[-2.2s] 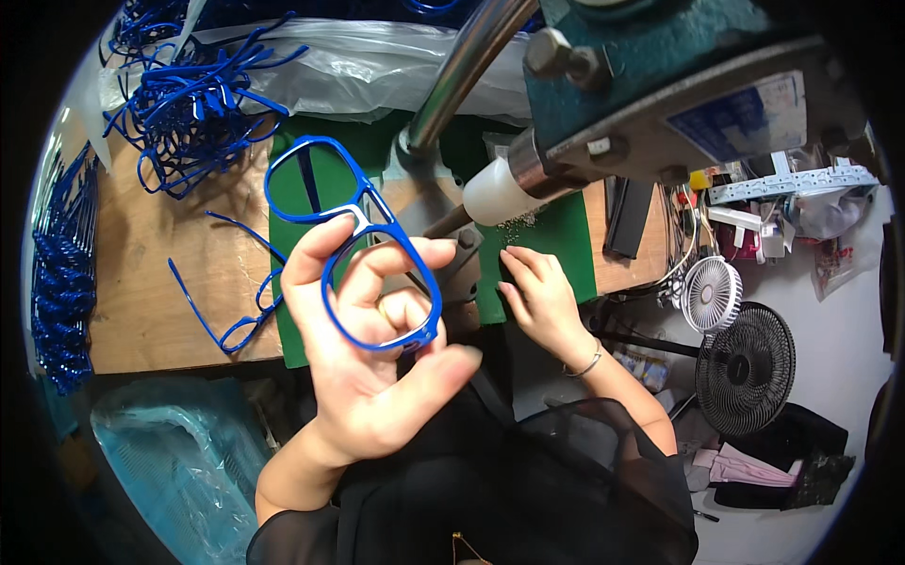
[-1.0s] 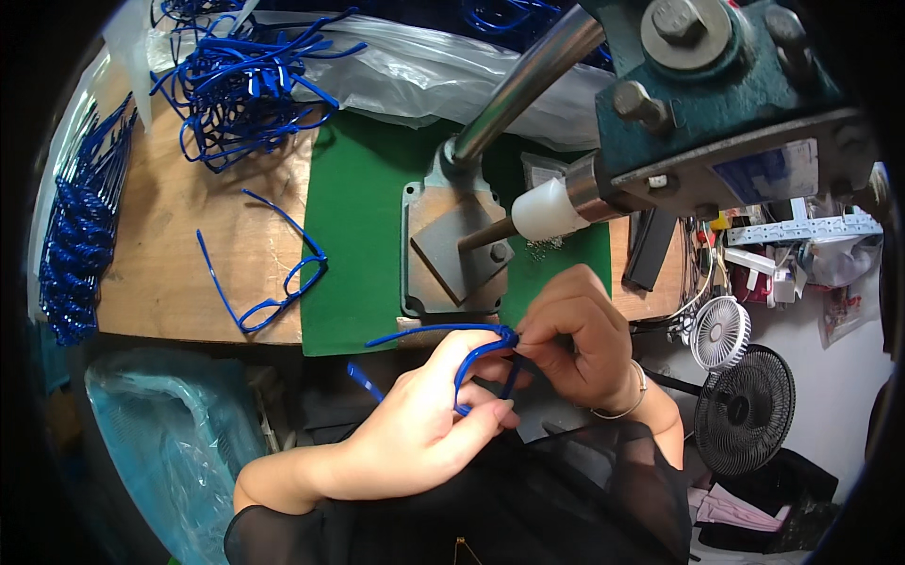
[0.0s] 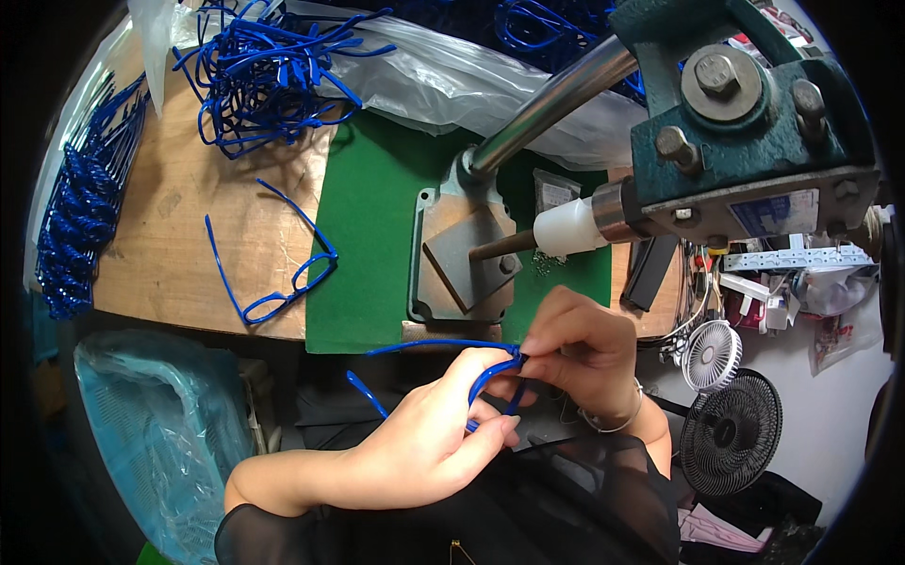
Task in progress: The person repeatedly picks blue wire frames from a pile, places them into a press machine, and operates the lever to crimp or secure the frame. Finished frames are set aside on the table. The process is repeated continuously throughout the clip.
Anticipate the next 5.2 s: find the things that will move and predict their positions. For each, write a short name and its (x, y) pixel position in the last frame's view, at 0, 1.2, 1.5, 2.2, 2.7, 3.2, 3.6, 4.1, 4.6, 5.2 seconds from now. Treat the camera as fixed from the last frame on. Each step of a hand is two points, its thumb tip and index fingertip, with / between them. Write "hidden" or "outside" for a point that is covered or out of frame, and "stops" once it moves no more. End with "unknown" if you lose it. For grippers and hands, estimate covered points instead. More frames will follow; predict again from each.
blue eyeglass frame: (485, 374) (568, 293) (584, 293) (468, 300) (281, 268) (290, 274) stops
blue eyeglass frame: hidden hidden hidden hidden hidden (205, 64) (127, 179) (333, 368) (417, 223) (470, 262)
cloth-wrapped press lever: hidden (857, 321) (847, 347) (850, 226) stops
left hand: (506, 424)/(514, 358) (596, 261)/(560, 206) (600, 267)/(566, 202) (493, 293)/(475, 238) (321, 269)/(315, 239) (208, 66)/(199, 76) (104, 97)/(115, 86) (265, 306)/(257, 311) (433, 358)/(370, 248) (507, 368)/(468, 249)

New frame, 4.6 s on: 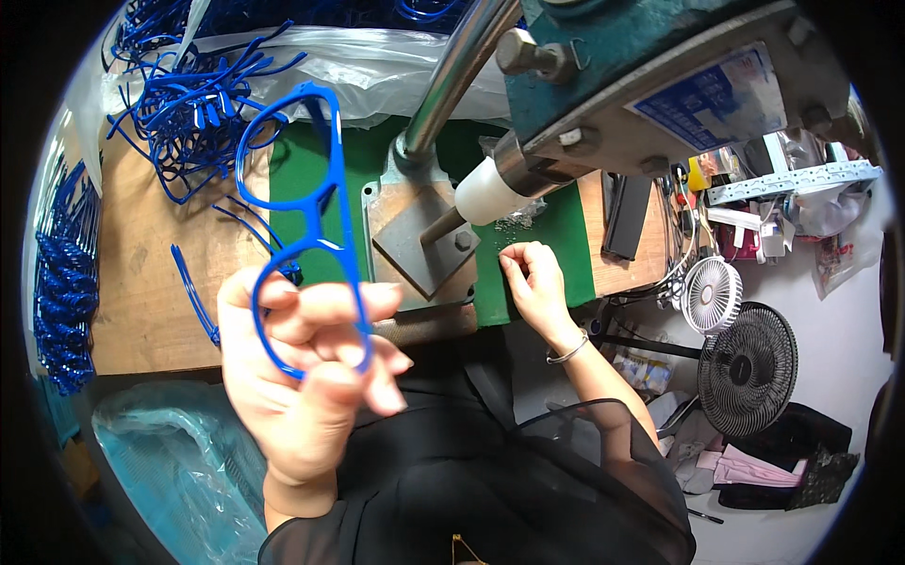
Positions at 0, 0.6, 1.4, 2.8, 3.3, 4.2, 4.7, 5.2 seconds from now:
blue eyeglass frame: (308, 233) (402, 252) (404, 256) (446, 142) (448, 117) (348, 259) (424, 344) (446, 353)
cloth-wrapped press lever: (834, 133) (834, 133) (834, 133) (834, 133) (842, 264) hidden hidden hidden
left hand: (337, 368)/(282, 266) (469, 352)/(393, 240) (468, 357)/(410, 252) (514, 262)/(443, 124) (531, 214)/(493, 122) (459, 396)/(344, 237) (418, 314)/(427, 310) (475, 401)/(473, 332)
right hand: (507, 259)/(509, 255) (502, 271)/(507, 268) (469, 357)/(476, 338) (857, 237)/(848, 182) unknown

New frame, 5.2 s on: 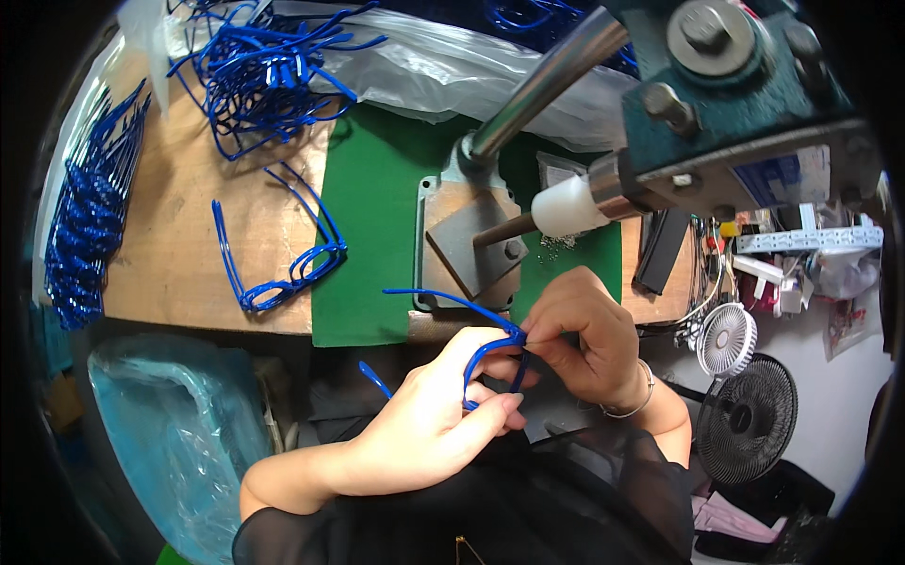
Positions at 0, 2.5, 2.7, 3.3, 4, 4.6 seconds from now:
blue eyeglass frame: (488, 353) (613, 281) (595, 276) (401, 270) (283, 289) (283, 289)
cloth-wrapped press lever: hidden (857, 307) (859, 295) (864, 245) (863, 197) (863, 197)
left hand: (510, 403)/(516, 337) (602, 248)/(557, 181) (579, 255)/(541, 186) (437, 307)/(432, 255) (221, 151)/(213, 157) (254, 68)/(256, 72)

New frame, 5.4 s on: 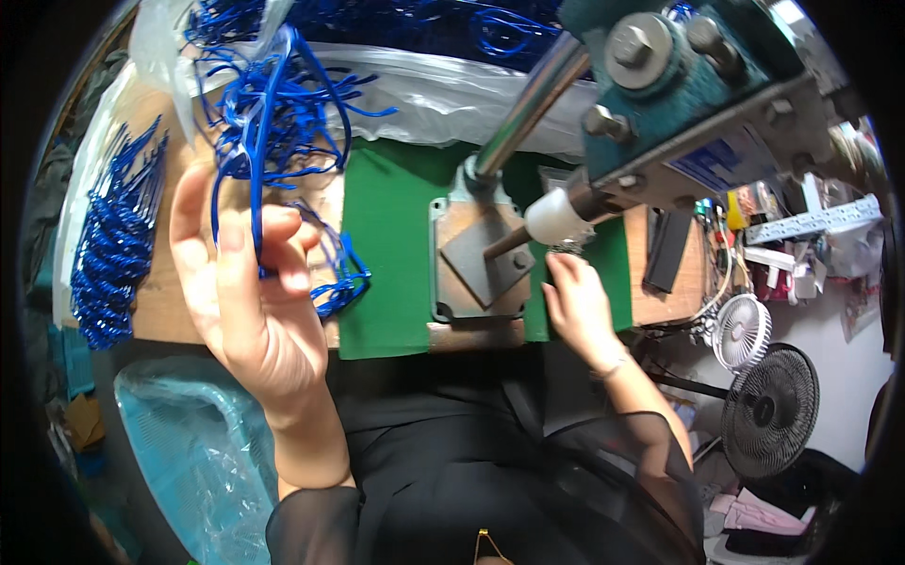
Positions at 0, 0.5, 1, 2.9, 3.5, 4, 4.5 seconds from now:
blue eyeglass frame: (254, 162) (423, 251) (466, 261) (522, 168) (524, 149) (521, 159) (421, 266)
cloth-wrapped press lever: (857, 158) (857, 158) (857, 158) (857, 158) (821, 301) hidden hidden
left hand: (221, 227)/(200, 164) (484, 346)/(393, 238) (511, 352)/(459, 246) (568, 268)/(527, 153) (578, 248)/(583, 175) (550, 272)/(527, 154) (487, 350)/(421, 251)
right hand: (552, 287)/(556, 259) (554, 282)/(559, 277) (554, 279)/(561, 279) unknown

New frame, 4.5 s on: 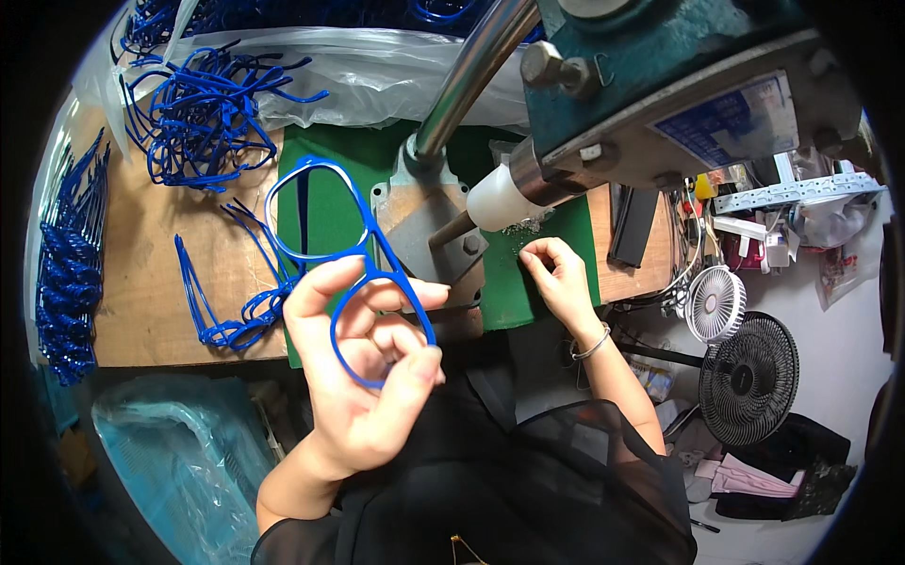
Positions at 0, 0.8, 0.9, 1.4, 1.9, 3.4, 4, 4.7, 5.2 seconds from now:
blue eyeglass frame: (351, 268) (450, 333) (458, 334) (449, 365) (452, 371) (555, 284) (427, 333) (239, 317) (245, 331)
left hand: (435, 360)/(352, 250) (475, 373)/(477, 308) (476, 377)/(482, 312) (482, 412)/(479, 346) (483, 422)/(481, 354) (539, 248)/(481, 176) (465, 291)/(437, 219) (300, 296)/(287, 265) (142, 117)/(142, 112)
right hand: (523, 257)/(526, 254) (516, 256)/(522, 253) (518, 255)/(524, 253) (480, 349)/(491, 341) (487, 365)/(493, 347) (781, 546)/(813, 476) (551, 245)/(553, 223) (510, 267)/(509, 242) (510, 267)/(510, 246)

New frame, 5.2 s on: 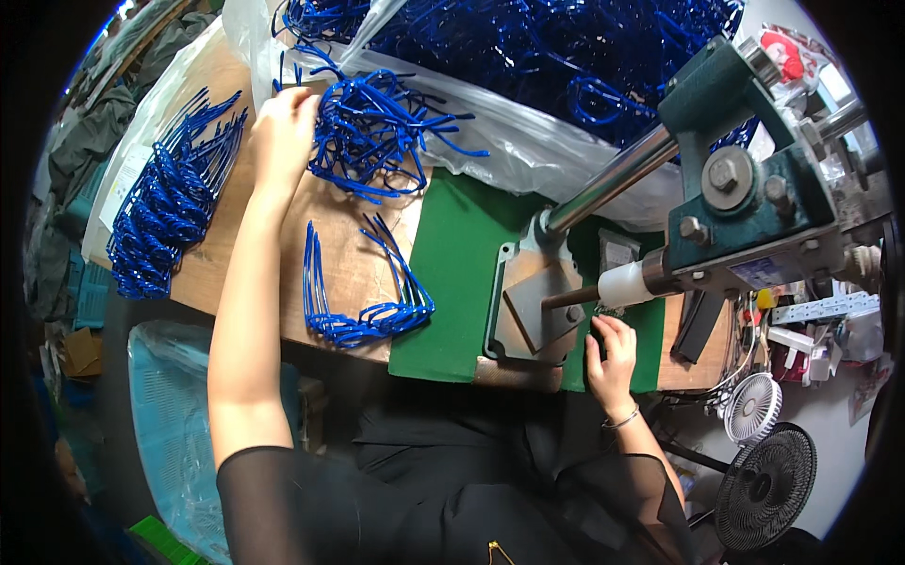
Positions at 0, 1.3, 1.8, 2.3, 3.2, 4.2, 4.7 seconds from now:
blue eyeglass frame: (314, 92) (411, 279) (509, 251) (549, 300) (550, 306) (616, 237) (611, 220)
cloth-wrapped press lever: (865, 263) (865, 263) (865, 263) (865, 263) (865, 263) (865, 263) (845, 382)
left hand: (317, 100)/(314, 95) (382, 303)/(378, 309) (512, 319)/(495, 261) (554, 395)/(549, 292) (562, 396)/(555, 306) (621, 329)/(618, 224) (645, 310)/(649, 235)
right hand: (593, 341)/(599, 323) (600, 341)/(604, 340) (598, 343)/(603, 341) (587, 379)/(598, 372) (567, 388)/(579, 382) (840, 353)/(829, 320) unknown

